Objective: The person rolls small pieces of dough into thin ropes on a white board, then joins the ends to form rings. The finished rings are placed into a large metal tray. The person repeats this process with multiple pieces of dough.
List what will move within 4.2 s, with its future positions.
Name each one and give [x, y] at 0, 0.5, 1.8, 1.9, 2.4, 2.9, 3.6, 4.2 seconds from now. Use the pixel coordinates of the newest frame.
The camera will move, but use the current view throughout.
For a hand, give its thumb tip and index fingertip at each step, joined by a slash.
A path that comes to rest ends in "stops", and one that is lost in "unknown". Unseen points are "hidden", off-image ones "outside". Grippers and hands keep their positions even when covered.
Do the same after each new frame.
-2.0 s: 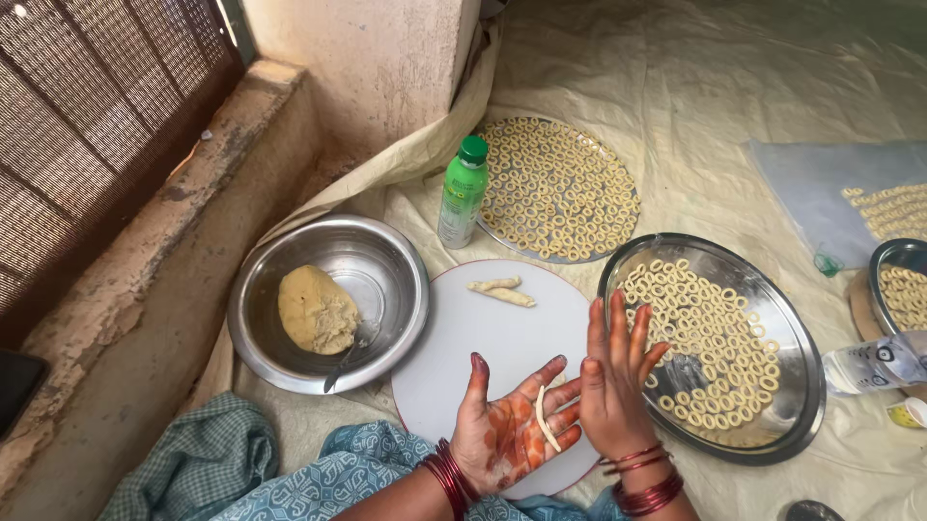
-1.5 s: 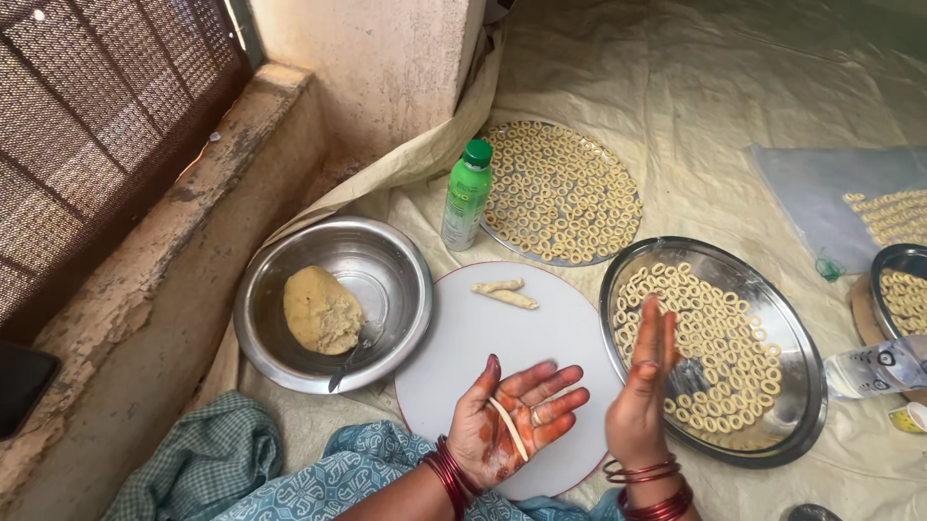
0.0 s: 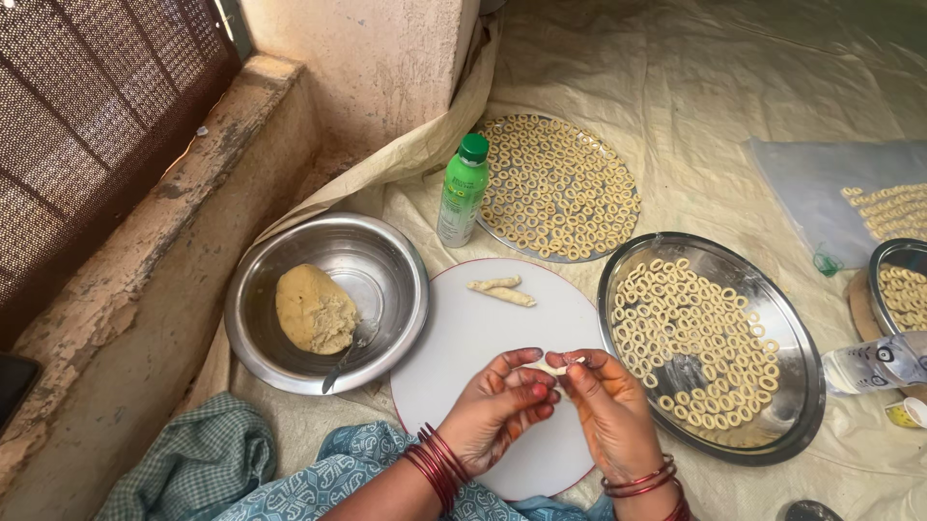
left hand: [537, 385]/[539, 356] [521, 366]/[527, 354] [536, 392]/[546, 367] [536, 393]/[539, 376] [531, 376]/[537, 357] [536, 387]/[540, 382] [535, 379]/[540, 371] [526, 370]/[530, 352]
right hand: [577, 368]/[569, 358] [575, 372]/[566, 359] [562, 390]/[556, 371] [557, 391]/[555, 369] [564, 380]/[567, 348] stops

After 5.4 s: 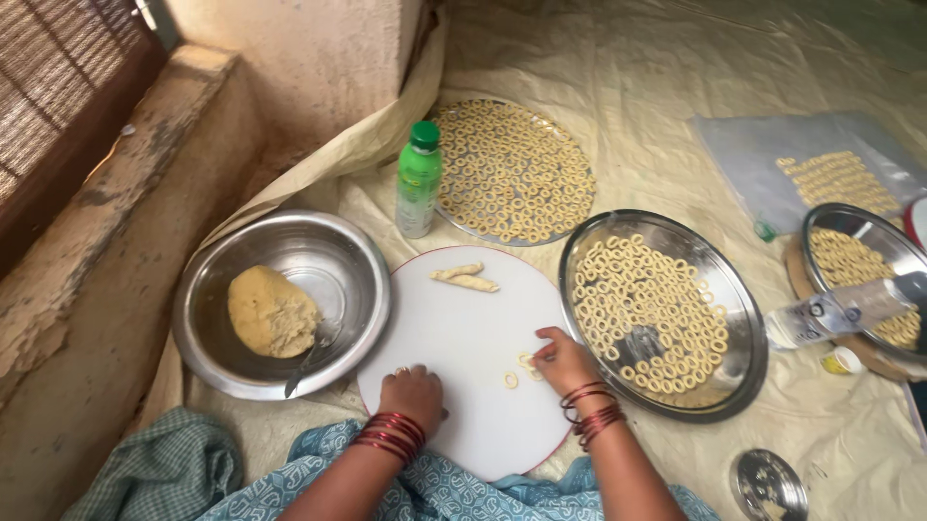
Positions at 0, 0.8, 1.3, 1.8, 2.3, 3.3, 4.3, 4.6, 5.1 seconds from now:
thin dough strand shaped into a ring: [535, 360] [650, 340] [645, 335] [646, 335] [647, 334] [647, 334] hidden hidden hidden
small dough ring: [524, 360] [524, 360] [524, 360] [524, 360] [528, 363] [666, 333] hidden hidden hidden
small dough ring: hidden [543, 372] [543, 372] [543, 372] [543, 372] [543, 372] [543, 372] [542, 371] [577, 332]
left hand: [444, 414]/[427, 386] [446, 353]/[432, 324] stops
right hand: [534, 363]/[538, 337] [654, 342]/[664, 333] [656, 336]/[662, 327] [601, 313]/[600, 302] [527, 361]/[524, 357] [662, 328]/[668, 325] [618, 310]/[616, 308] [543, 371]/[538, 365] [582, 337]/[581, 331]

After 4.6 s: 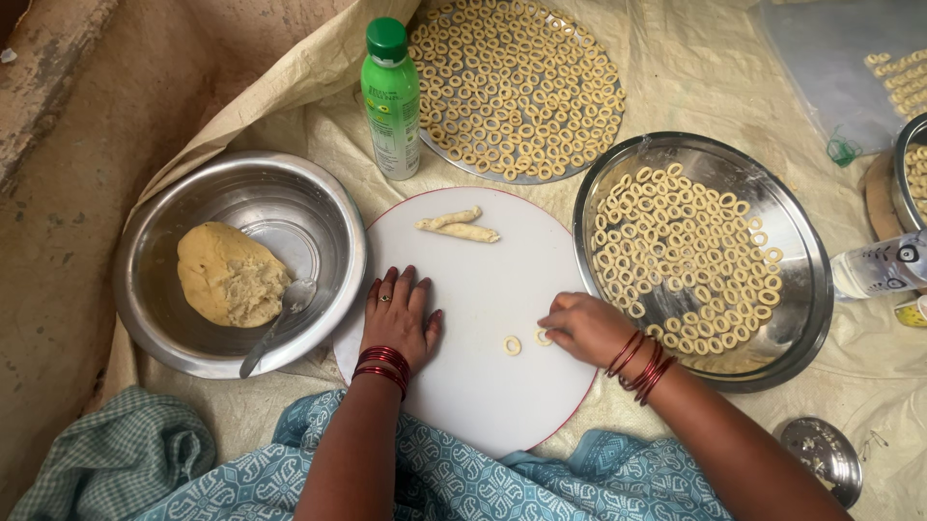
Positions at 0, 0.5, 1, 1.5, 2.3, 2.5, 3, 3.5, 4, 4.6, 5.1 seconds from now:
small dough ring: [545, 337] [589, 289] [669, 297] [667, 287] hidden hidden hidden hidden hidden hidden hidden
small dough ring: [511, 344] [511, 344] [511, 344] [511, 344] [512, 346] [515, 346] [513, 348] [645, 263] [692, 301] stops
right hand: [547, 335]/[541, 327] [595, 293]/[595, 285] [673, 297]/[678, 292] [674, 287]/[675, 283] [519, 336]/[521, 335] [517, 336]/[523, 336] [511, 347]/[520, 339] [639, 268]/[648, 257] [690, 300]/[701, 298] [695, 295]/[699, 297] [700, 292]/[705, 292]

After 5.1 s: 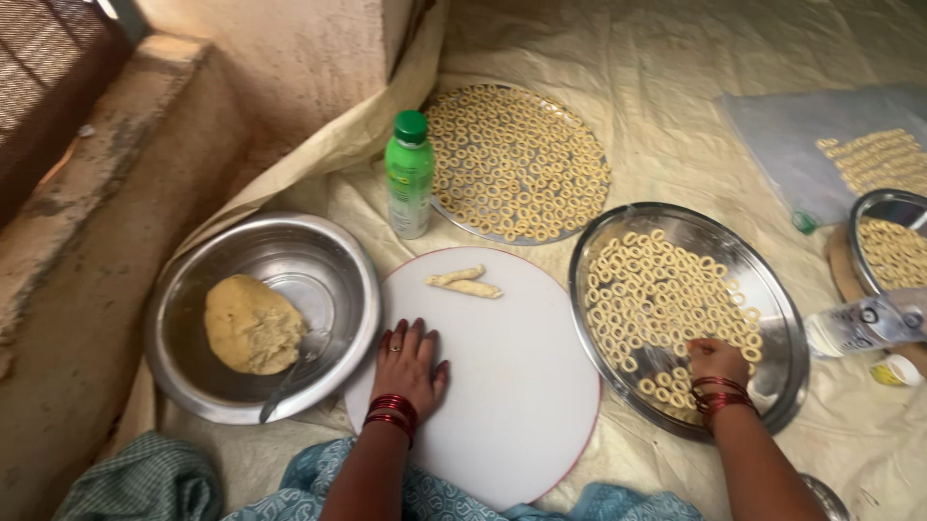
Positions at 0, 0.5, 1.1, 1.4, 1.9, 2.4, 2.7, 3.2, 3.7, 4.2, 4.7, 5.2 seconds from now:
dough rope piece: [456, 275] [456, 275] [452, 270] [467, 370] [473, 401] [480, 401] [477, 403] [478, 403] [478, 403] [478, 403] [488, 392] [485, 400]
left hand: [443, 363]/[429, 330] [442, 364]/[429, 332] [443, 365]/[430, 332] [443, 363]/[432, 330] [443, 360]/[433, 327] [448, 372]/[441, 349] [437, 430]/[426, 407] [433, 431]/[428, 410] [427, 448]/[430, 414] [436, 437]/[429, 427] [318, 325]/[316, 321] [314, 302]/[321, 307]
right hand: [687, 344]/[692, 344] [606, 296]/[601, 295] [454, 282]/[450, 266] [472, 377]/[470, 348] [482, 451]/[497, 358] [486, 445]/[500, 353] [484, 445]/[496, 351] [481, 440]/[511, 357] [480, 445]/[513, 377] [492, 435]/[525, 377] [499, 391]/[547, 366] [480, 325]/[524, 308]

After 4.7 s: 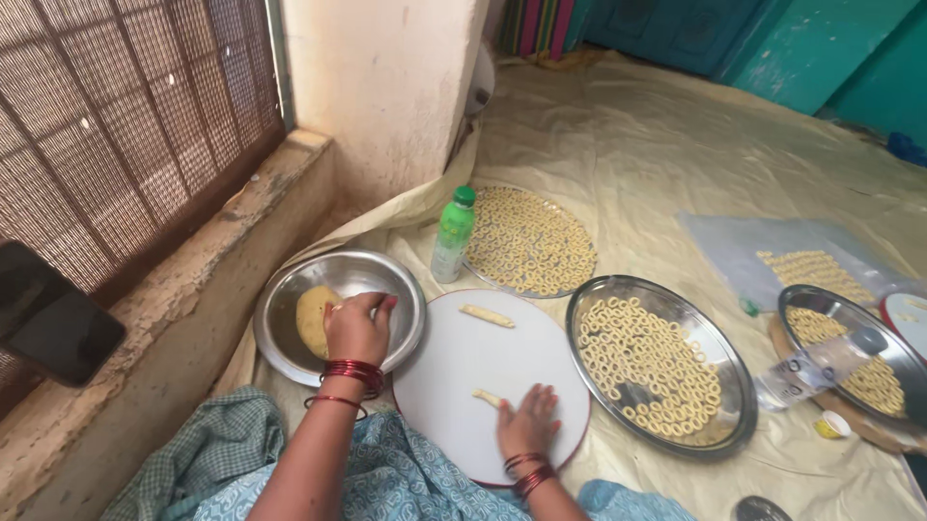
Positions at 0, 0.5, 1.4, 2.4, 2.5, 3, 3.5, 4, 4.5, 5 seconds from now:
dough rope piece: [494, 399] [492, 403] [487, 411] [503, 410] [496, 417] [493, 409] [504, 374] [489, 393] [499, 422] [480, 413]
left hand: [392, 301]/[389, 301] [392, 286]/[392, 295] [403, 309]/[400, 311] [408, 305]/[407, 307] [408, 307]/[407, 309] [410, 315]/[407, 315] [417, 312]/[414, 314] [415, 318]/[411, 318] [412, 328]/[408, 324] [452, 388]/[446, 371]
right hand: [502, 403]/[541, 387] [488, 353]/[524, 343] [465, 427]/[485, 407] [436, 406]/[472, 379] [430, 429]/[463, 399] [502, 407]/[535, 394] [512, 345]/[543, 329] [482, 394]/[505, 363] [540, 397]/[543, 392] [497, 426]/[499, 419]

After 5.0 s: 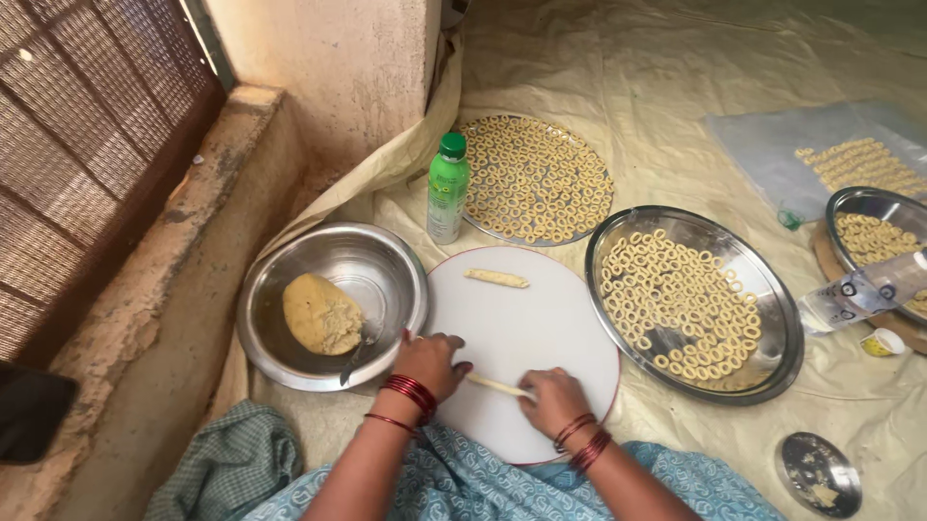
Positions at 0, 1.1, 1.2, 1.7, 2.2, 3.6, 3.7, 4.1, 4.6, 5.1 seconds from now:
dough rope piece: [501, 386] [485, 338] [485, 339] [495, 384] [486, 372] [498, 358] [496, 343] [494, 348] [494, 393] [503, 357]
left hand: [467, 367]/[459, 348] [453, 347]/[439, 333] [452, 344]/[438, 330] [451, 347]/[438, 333] [449, 345]/[433, 330] [445, 344]/[432, 326] [448, 343]/[429, 315] [444, 343]/[431, 324] stops
right hand: [521, 398]/[523, 390] [503, 297]/[543, 280] [500, 296]/[537, 275] [575, 335]/[570, 317] [482, 396]/[517, 363] [451, 350]/[463, 308] [447, 324]/[463, 282] [452, 343]/[456, 300] [530, 357]/[537, 330] [455, 347]/[480, 307]

